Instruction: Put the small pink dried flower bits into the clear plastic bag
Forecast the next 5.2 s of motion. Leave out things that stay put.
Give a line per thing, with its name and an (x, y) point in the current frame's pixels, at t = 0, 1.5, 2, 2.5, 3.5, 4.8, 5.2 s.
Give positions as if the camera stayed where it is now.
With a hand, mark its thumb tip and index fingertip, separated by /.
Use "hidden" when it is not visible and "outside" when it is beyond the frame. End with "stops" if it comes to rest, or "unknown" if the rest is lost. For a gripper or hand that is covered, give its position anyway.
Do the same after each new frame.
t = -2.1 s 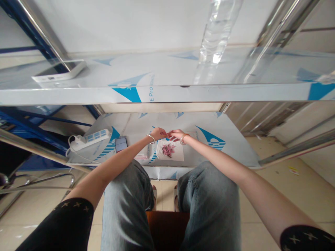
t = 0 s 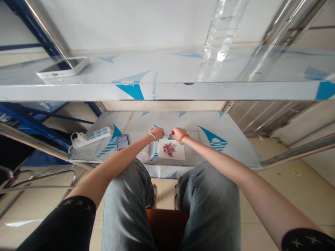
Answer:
small pink dried flower sprig: (167, 135) (169, 138) (170, 139) (169, 139) hidden (171, 144) (171, 144)
left hand: (163, 134)/(162, 136) (168, 143)/(168, 138) (172, 143)/(168, 137) (171, 142)/(166, 138) (168, 146)/(166, 139) stops
right hand: (170, 135)/(172, 136) (163, 136)/(165, 140) unknown

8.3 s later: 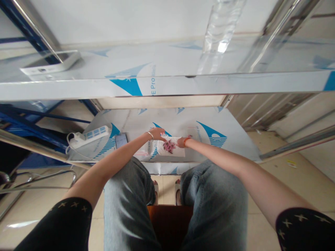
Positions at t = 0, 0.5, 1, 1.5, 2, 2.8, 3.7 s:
small pink dried flower sprig: hidden hidden (173, 140) (166, 135) (173, 138) (172, 142) (171, 142)

